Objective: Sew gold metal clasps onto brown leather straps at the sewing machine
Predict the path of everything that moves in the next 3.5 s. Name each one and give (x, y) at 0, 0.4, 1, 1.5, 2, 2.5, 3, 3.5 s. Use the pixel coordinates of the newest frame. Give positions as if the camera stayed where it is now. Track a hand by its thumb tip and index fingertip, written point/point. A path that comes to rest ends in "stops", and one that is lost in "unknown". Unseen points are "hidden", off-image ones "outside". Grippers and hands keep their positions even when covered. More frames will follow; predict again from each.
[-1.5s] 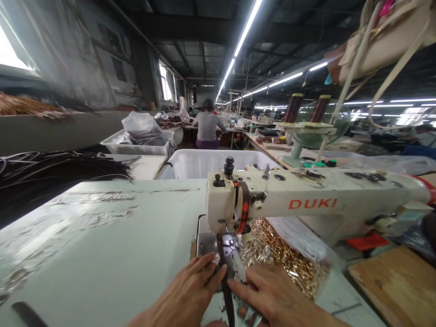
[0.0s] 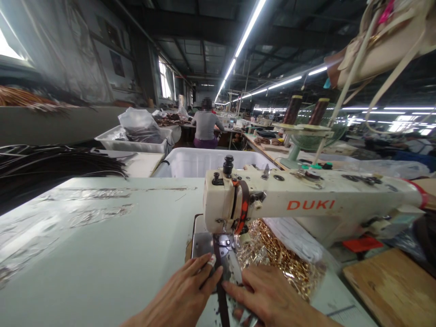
brown leather strap: (221, 289) (221, 289) (222, 290) (222, 293) (221, 281) (219, 260) (207, 238) (213, 240)
left hand: outside/(229, 274) outside/(229, 276) outside/(226, 275) outside/(223, 274) (216, 317)/(223, 274) (219, 268)/(219, 269) (215, 242)/(216, 233) (216, 244)/(219, 237)

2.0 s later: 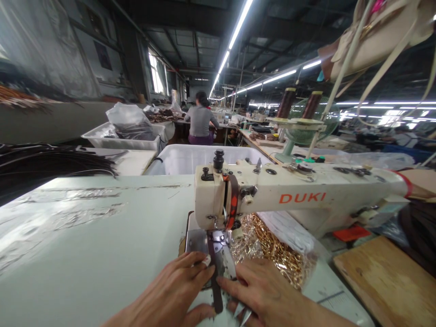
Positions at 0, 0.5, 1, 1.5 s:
brown leather strap: (215, 276) (213, 256) (200, 234) (207, 236)
left hand: (209, 312)/(217, 269) (212, 264)/(212, 264) (209, 238)/(209, 229) (209, 240)/(213, 233)

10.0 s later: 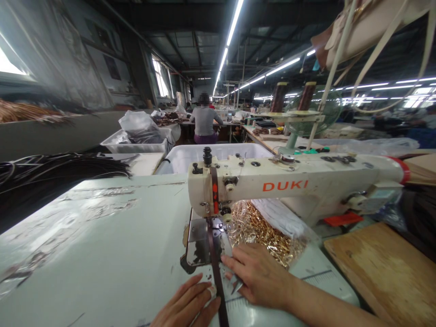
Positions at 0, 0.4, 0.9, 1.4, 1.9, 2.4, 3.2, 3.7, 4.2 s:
brown leather strap: (217, 272) (218, 272) (217, 270) (217, 265) (211, 243) (211, 240) (206, 236) (210, 236) (215, 235)
gold metal clasp: hidden hidden hidden (225, 310) (211, 273) (211, 267) (208, 259) hidden hidden
right hand: (231, 277)/(222, 262) (231, 278)/(223, 262) (231, 279)/(222, 262) (231, 277)/(223, 262) (237, 270)/(225, 258) (224, 240)/(225, 231) (219, 240)/(222, 230) unknown

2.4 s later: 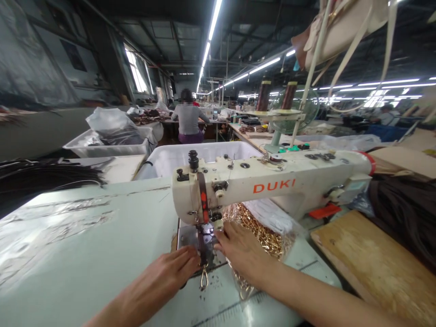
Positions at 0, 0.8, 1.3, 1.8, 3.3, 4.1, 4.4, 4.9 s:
gold metal clasp: (204, 278) (200, 269) hidden hidden (203, 281) (200, 268) (202, 276) (203, 278)

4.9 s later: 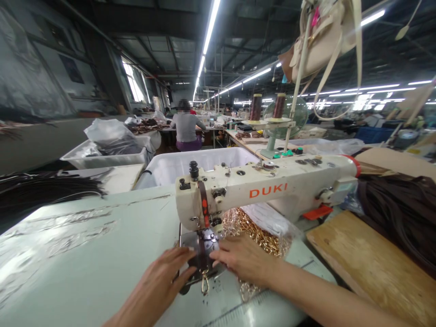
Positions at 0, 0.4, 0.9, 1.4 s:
brown leather strap: (202, 252) (201, 244) (201, 240) (201, 236)
gold metal clasp: (205, 282) (205, 267) (202, 254) (204, 251)
left hand: (186, 262)/(192, 249) (199, 260)/(209, 255) (197, 246)/(203, 244) (192, 239)/(200, 243)
right hand: (221, 262)/(217, 259) (217, 263)/(210, 258) (212, 259)/(212, 254) (218, 269)/(222, 270)

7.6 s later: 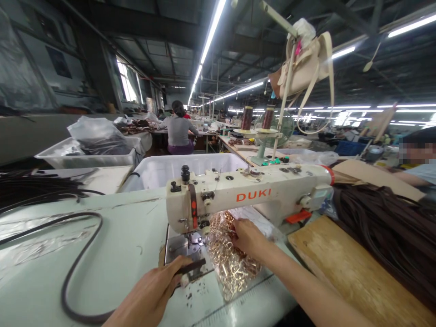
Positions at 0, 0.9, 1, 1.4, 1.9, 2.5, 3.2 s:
brown leather strap: (80, 254) (65, 264) (64, 264) (60, 266) (57, 271) (64, 265) (88, 240)
gold metal clasp: hidden (202, 255) (201, 257) (194, 259) (196, 266) (196, 269) (191, 265)
metal thread snips: hidden (221, 267) (218, 270) (220, 264) (222, 255) (207, 260) (210, 249)
left hand: (180, 274)/(191, 265) (191, 263)/(198, 262) (189, 264)/(195, 265) (191, 265)/(188, 278) (187, 271)/(195, 260) (187, 273)/(192, 279) (187, 257)/(186, 264)
right hand: (238, 235)/(237, 236) (209, 261)/(207, 268) (209, 265)/(204, 270) (210, 279)/(194, 273) (202, 264)/(208, 267) (195, 274)/(200, 280) (193, 260)/(196, 270)

